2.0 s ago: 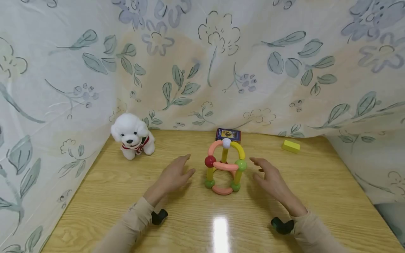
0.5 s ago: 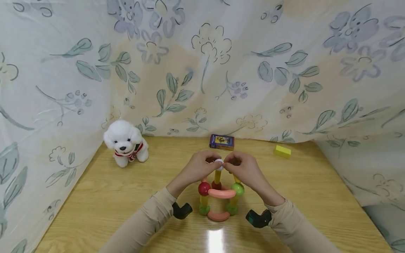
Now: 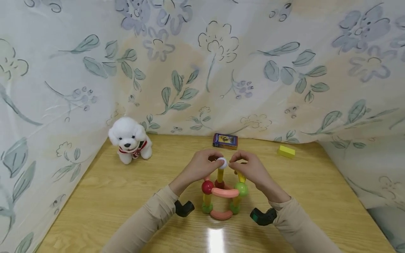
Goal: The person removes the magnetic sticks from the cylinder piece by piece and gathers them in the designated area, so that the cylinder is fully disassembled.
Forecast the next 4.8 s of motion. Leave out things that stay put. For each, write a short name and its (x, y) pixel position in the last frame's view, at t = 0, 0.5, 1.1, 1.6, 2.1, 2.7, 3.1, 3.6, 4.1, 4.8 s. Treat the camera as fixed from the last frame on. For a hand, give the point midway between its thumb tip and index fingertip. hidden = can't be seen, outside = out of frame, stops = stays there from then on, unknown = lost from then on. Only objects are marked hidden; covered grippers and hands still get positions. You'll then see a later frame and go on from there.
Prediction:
magnetic stick-and-ball cylinder frame: (223, 193) (222, 193) (223, 194) (220, 186) (222, 181) stops
yellow curved magnetic stick: (240, 175) (240, 180) (241, 179) (241, 183) (229, 187) (226, 183) (224, 182) (263, 185) (264, 186) (263, 182)
pink curved magnetic stick: (207, 177) (207, 176) (209, 167) (217, 156) (230, 153) (230, 152) (230, 152) (229, 152) (230, 152) (235, 155)
pink curved magnetic stick: (225, 193) (225, 193) (225, 192) (215, 181) (209, 166) (210, 165) (209, 164) (209, 164) (209, 164) (210, 161)
white magnetic ball: (222, 163) (222, 163) (222, 162) (232, 159) (241, 166) (240, 165) (240, 165) (239, 165) (240, 165) (242, 172)
yellow straight magnetic stick: (220, 175) (220, 174) (221, 173) (229, 171) (237, 177) (236, 176) (235, 176) (234, 176) (234, 176) (237, 182)
left hand: (226, 161) (222, 156) (212, 202) (207, 188) (208, 173) (217, 181) (216, 181) (216, 181) (215, 182) (212, 195)
right hand: (232, 164) (240, 173) (239, 190) (239, 201) (230, 207) (225, 185) (223, 184) (261, 177) (263, 174) (236, 189)

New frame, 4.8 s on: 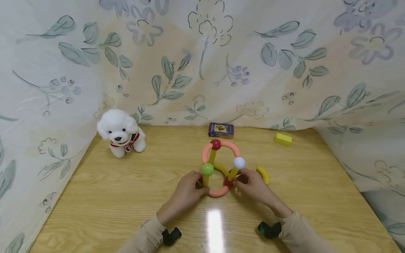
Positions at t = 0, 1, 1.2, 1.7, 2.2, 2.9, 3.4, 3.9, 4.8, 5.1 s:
magnetic stick-and-ball cylinder frame: (219, 171) (215, 172) (215, 172) (213, 172) (211, 171) (211, 170) (210, 172) (213, 171) (218, 175) (218, 176)
pink curved magnetic stick: (231, 146) (231, 171) (230, 172) (231, 165) (230, 162) (230, 165) (229, 169) (231, 169) (226, 156) (226, 156)
pink curved magnetic stick: (206, 153) (217, 146) (217, 147) (215, 146) (213, 146) (213, 145) (212, 145) (215, 145) (206, 156) (206, 156)
white magnetic ball: (239, 163) (215, 180) (214, 181) (212, 180) (211, 179) (210, 179) (210, 179) (212, 180) (240, 169) (241, 168)
yellow straight magnetic stick: (234, 174) (211, 190) hidden hidden hidden hidden hidden (211, 189) (234, 177) (235, 176)
left hand: (208, 188) (211, 177) (222, 180) (219, 180) (218, 180) (218, 179) (216, 177) (200, 164) (211, 185) (212, 187)
right hand: (233, 180) (239, 177) (225, 180) (220, 181) (222, 179) (225, 182) (232, 184) (211, 194) (233, 184) (235, 184)

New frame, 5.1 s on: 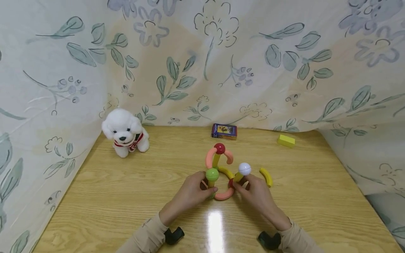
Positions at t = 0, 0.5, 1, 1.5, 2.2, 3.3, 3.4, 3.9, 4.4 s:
pink curved magnetic stick: (229, 157) (229, 157) (231, 159) (240, 157) (274, 178) stops
white magnetic ball: (245, 169) (243, 169) (243, 169) (243, 169) (243, 169) (241, 170) (242, 172) (243, 178) (244, 177)
yellow straight magnetic stick: (239, 177) (237, 178) (237, 178) (237, 178) (237, 178) (235, 179) (237, 180) (237, 186) (237, 186)
left hand: (216, 188) (205, 150) (223, 148) (219, 148) (218, 148) (214, 193) (214, 194) (215, 199) (215, 200)
right hand: (238, 184) (244, 152) (227, 153) (238, 149) (269, 169) (233, 182) (234, 184) (235, 188) (243, 177)

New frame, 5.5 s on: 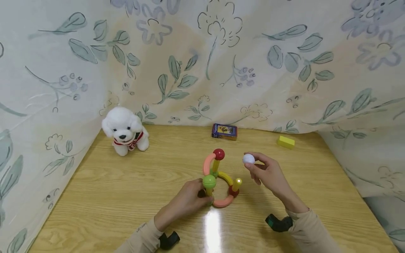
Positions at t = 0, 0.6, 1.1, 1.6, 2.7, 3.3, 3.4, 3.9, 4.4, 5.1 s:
pink curved magnetic stick: (208, 164) (207, 164) (208, 162) (206, 162) (207, 162) (207, 163) (207, 162) (207, 163) (207, 162) (216, 156)
white magnetic ball: (249, 160) (241, 156) (235, 142) stops
yellow straight magnetic stick: (237, 185) (237, 185) (237, 184) (238, 183) (238, 182) (238, 180) (237, 181) (289, 164) (291, 167) (296, 170)
left hand: (213, 199) (214, 200) (213, 200) (214, 197) (213, 197) (213, 197) (214, 197) (213, 198) (212, 198) (208, 187)
right hand: (246, 162) (244, 155) (244, 180) (233, 189) (233, 188) (234, 188) (235, 187) (295, 167) unknown

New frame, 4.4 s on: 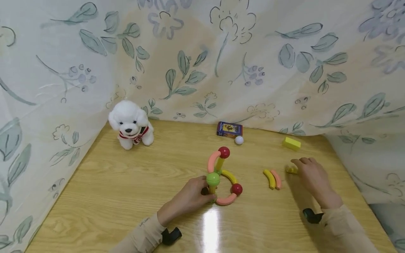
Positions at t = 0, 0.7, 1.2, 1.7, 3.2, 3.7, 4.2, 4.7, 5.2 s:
magnetic stick-and-ball cylinder frame: (222, 181) (225, 183) (225, 191) stops
pink curved magnetic stick: (212, 160) (221, 154) (232, 160) (230, 159) (230, 169) (230, 170) (234, 170) (234, 170) (231, 168)
left hand: (216, 197) (213, 186) (212, 174) (223, 164) (220, 165) (219, 161) (211, 174) (213, 181) (213, 187)

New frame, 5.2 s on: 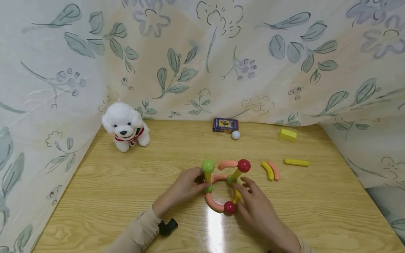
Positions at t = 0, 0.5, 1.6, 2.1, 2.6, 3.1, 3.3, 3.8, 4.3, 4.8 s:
pink curved magnetic stick: (228, 164) (226, 167) (221, 159) (223, 160) (222, 160) (211, 155) (191, 151) (180, 155) (171, 160) (166, 169)
left hand: (211, 184) (217, 192) (213, 190) (224, 165) (224, 165) (213, 158) (193, 154) (179, 155) (172, 163) (165, 173)
right hand: (236, 194) (232, 184) (231, 180) (230, 182) (236, 156) (233, 158) stops

